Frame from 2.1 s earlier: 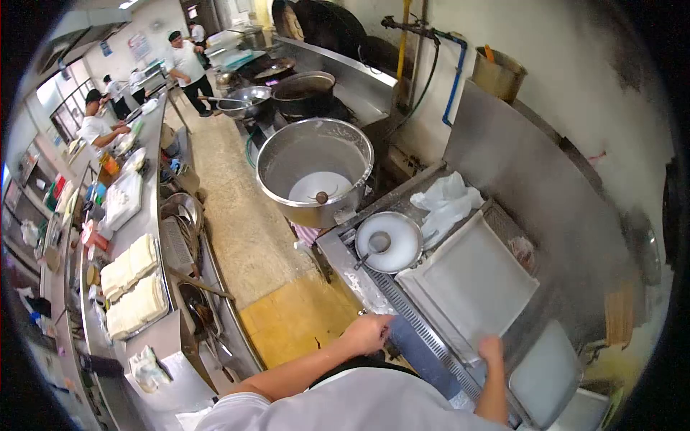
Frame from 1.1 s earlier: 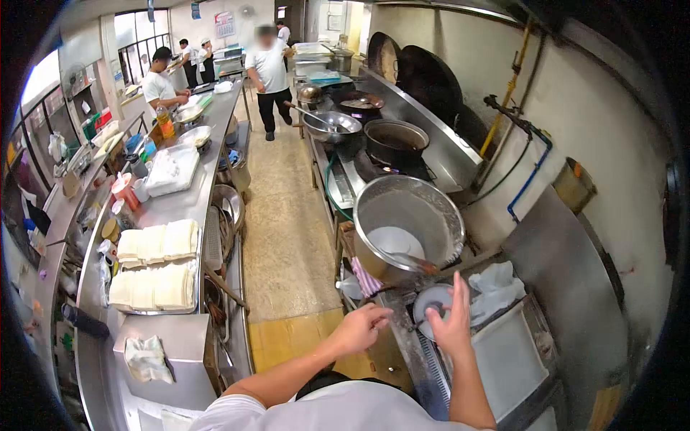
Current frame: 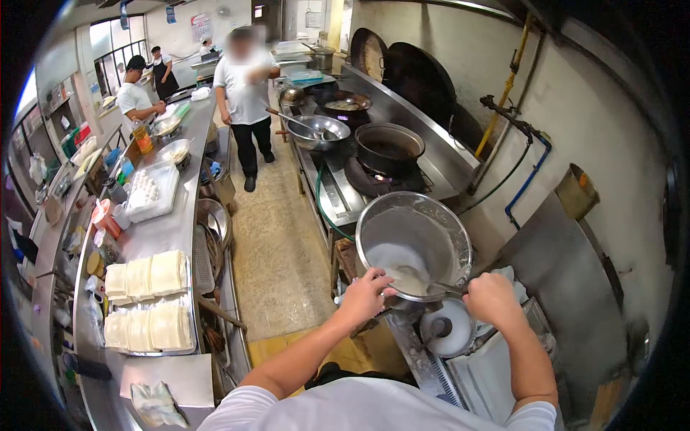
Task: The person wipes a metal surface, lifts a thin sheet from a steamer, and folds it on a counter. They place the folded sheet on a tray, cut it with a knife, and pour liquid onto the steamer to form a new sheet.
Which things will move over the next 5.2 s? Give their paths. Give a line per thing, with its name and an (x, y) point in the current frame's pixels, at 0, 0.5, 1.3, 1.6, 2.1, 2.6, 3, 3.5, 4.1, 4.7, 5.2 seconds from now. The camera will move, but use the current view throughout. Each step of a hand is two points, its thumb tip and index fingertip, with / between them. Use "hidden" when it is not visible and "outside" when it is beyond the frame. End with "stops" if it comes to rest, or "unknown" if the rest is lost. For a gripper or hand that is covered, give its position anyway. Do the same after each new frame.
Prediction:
long ladle with wooden handle: (433, 283) (428, 265) (441, 269) (418, 280) (428, 287) (435, 283) (435, 271) (433, 271) (436, 275) (434, 283) (432, 281)
right hand: (469, 296)/(477, 298) (460, 301)/(462, 300) (475, 299)/(475, 298) (457, 309)/(457, 308) (470, 306)/(472, 306) (477, 303)/(476, 301) (463, 306)/(463, 304) (460, 305)/(460, 304) (465, 302)/(465, 300) (469, 301)/(469, 300) (463, 306)/(464, 305)

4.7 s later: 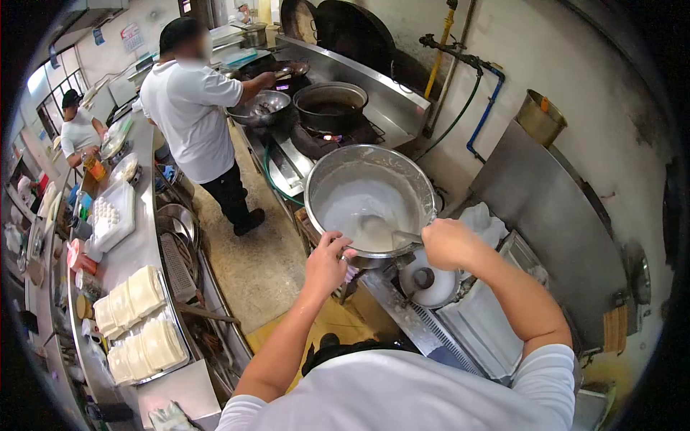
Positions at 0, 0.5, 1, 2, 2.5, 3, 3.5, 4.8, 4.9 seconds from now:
large steel batter pot: (370, 204) (370, 203) (370, 203) (374, 202) (385, 202) (370, 203) (371, 207) (359, 189) (362, 191)
long ladle with wooden handle: (399, 235) (395, 232) (399, 228) (422, 231) (432, 243) (394, 187) (341, 164) (313, 171) (320, 170)
small steel measuring cup: (423, 278) (423, 278) (423, 278) (428, 278) (430, 278) (418, 285) (439, 262) (354, 261) (355, 261)
left hand: (354, 252)/(350, 244) (351, 251)/(348, 242) (350, 251)/(349, 242) (376, 250)/(370, 238) (448, 252)/(450, 249) (400, 186)/(404, 181) (343, 158)/(346, 149) (323, 167)/(326, 160) (328, 166)/(332, 160)
right hand: (436, 249)/(437, 247) (431, 255)/(432, 254) (434, 245)/(436, 246) (454, 273)/(451, 259) (455, 294)/(453, 270) (418, 293)/(424, 298) (437, 271)/(435, 269) (368, 252)/(370, 252) (364, 255)/(365, 258)

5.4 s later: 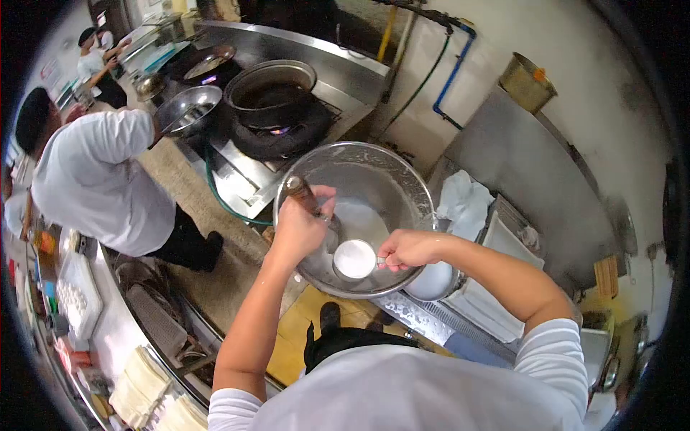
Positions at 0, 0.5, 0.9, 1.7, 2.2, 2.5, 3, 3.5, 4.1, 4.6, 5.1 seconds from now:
long ladle with wooden handle: (315, 213) (385, 274) (425, 277) (436, 257) stops
small steel measuring cup: (355, 259) (476, 250) (533, 271) (532, 285) (528, 292) (525, 294) (543, 272) (558, 259) (560, 285) (564, 290) (545, 295)
left hand: (329, 204)/(328, 193) (398, 267)/(394, 251) (434, 276)/(427, 260) (506, 321)/(511, 314) (490, 324)/(494, 318) (483, 322)/(487, 316) (486, 317)/(489, 311) (501, 303)/(497, 281) (516, 265)/(510, 243) (526, 301)/(526, 275) (482, 266)/(479, 251)
right hand: (389, 265)/(385, 270) (490, 268)/(481, 270) (532, 289)/(527, 289) (522, 298)/(522, 301) (519, 307)/(519, 307) (516, 309)/(514, 312) (532, 288)/(531, 284) (543, 283)/(547, 271) (543, 312)/(547, 299) (547, 318)/(551, 304) (534, 324)/(536, 308)

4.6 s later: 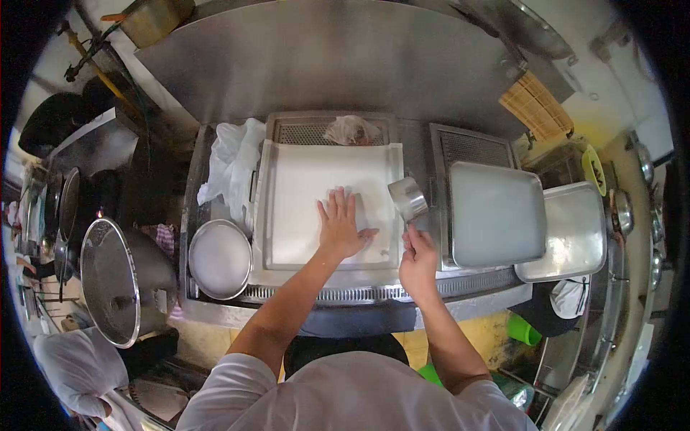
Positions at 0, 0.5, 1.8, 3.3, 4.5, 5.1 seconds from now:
small steel measuring cup: (408, 199) (366, 226) (220, 273) stops
steel steamer lid: hidden hidden outside outside (320, 361) (324, 209)
stained rag with blue marks: hidden hidden outside outside (320, 374) (330, 180)
left hand: (373, 230)/(349, 194) (257, 232)/(243, 216) (235, 383)/(228, 377) outside (328, 419)/(312, 411) (263, 321)/(256, 308)
right hand: (412, 251)/(408, 225) (386, 271)/(377, 245) (249, 356)/(245, 351) outside (342, 352)/(345, 335) (342, 178)/(361, 167)

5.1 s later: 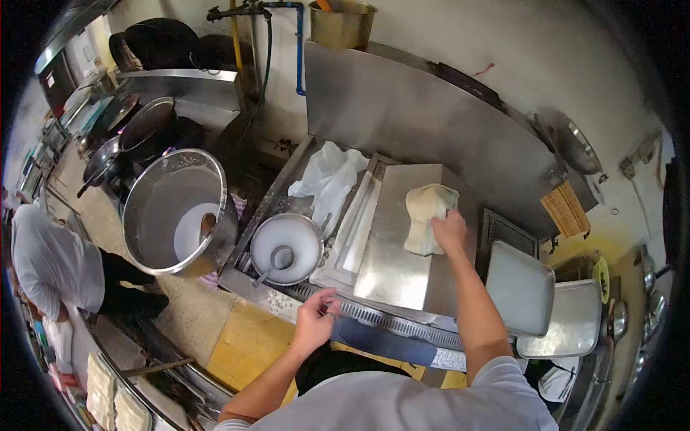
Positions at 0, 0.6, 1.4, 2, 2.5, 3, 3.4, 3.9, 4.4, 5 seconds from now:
steel steamer lid: (410, 237) (397, 222) (428, 237) stops
stained rag with blue marks: (428, 215) (414, 204) stops
thin white steaming cloth: outside outside outside outside outside outside outside outside outside (469, 381)
left hand: (338, 304)/(334, 292) (328, 271)/(326, 260) (334, 301)/(331, 289) (320, 416)/(309, 410) outside outside outside outside outside (523, 424)/(524, 424)
right hand: (435, 218)/(447, 216) (419, 207)/(430, 206) (403, 255)/(408, 245) (323, 408)/(315, 400) outside outside outside outside (374, 408)/(374, 411) (483, 408)/(481, 400)

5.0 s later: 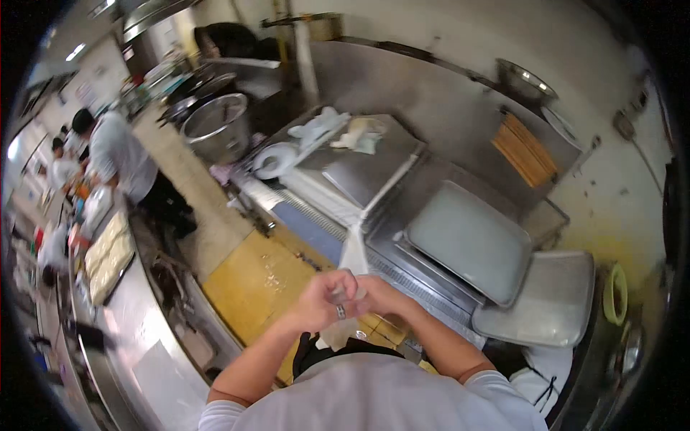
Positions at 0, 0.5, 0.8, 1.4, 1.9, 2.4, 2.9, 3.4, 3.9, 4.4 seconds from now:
thin white steaming cloth: (350, 264) (461, 184) (476, 208) (463, 222) (461, 206) (462, 213) (465, 215) (457, 232) (472, 237) (475, 240)
left hand: (358, 307)/(355, 301) (415, 118)/(415, 114) (442, 197)/(440, 197) (435, 237)/(435, 237) (453, 144)/(458, 138) (453, 168)/(462, 158) (454, 160)/(465, 154) (439, 198)/(439, 199) (494, 203)/(497, 200) (484, 202)/(496, 200)
right hand: (352, 303)/(354, 290) (529, 232)/(534, 231) (498, 259)/(504, 246) (474, 260)/(476, 256) (492, 256)/(491, 251) (492, 248)/(489, 245) (499, 247)/(498, 240) (496, 264)/(497, 261) (481, 225)/(477, 221) (482, 231)/(476, 224)

